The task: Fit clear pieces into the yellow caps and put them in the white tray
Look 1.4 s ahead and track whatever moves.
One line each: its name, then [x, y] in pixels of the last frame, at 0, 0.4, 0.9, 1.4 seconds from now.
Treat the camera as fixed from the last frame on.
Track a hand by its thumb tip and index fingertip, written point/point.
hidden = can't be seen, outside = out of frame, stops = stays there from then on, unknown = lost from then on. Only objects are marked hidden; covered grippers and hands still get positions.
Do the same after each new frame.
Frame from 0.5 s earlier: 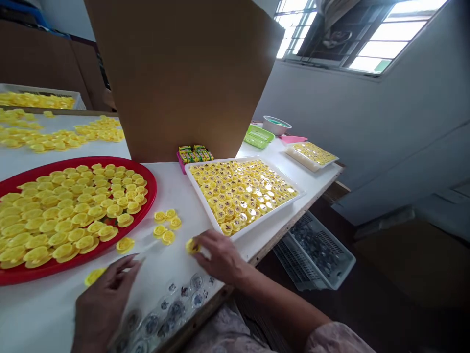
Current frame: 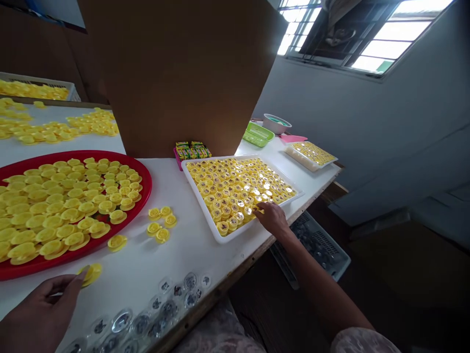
yellow cap: [94, 270] [101, 265] [110, 259] [128, 258]
right hand: [255, 210]/[256, 207] [256, 211]/[255, 206] [169, 287]/[166, 284] [169, 285]/[164, 285]

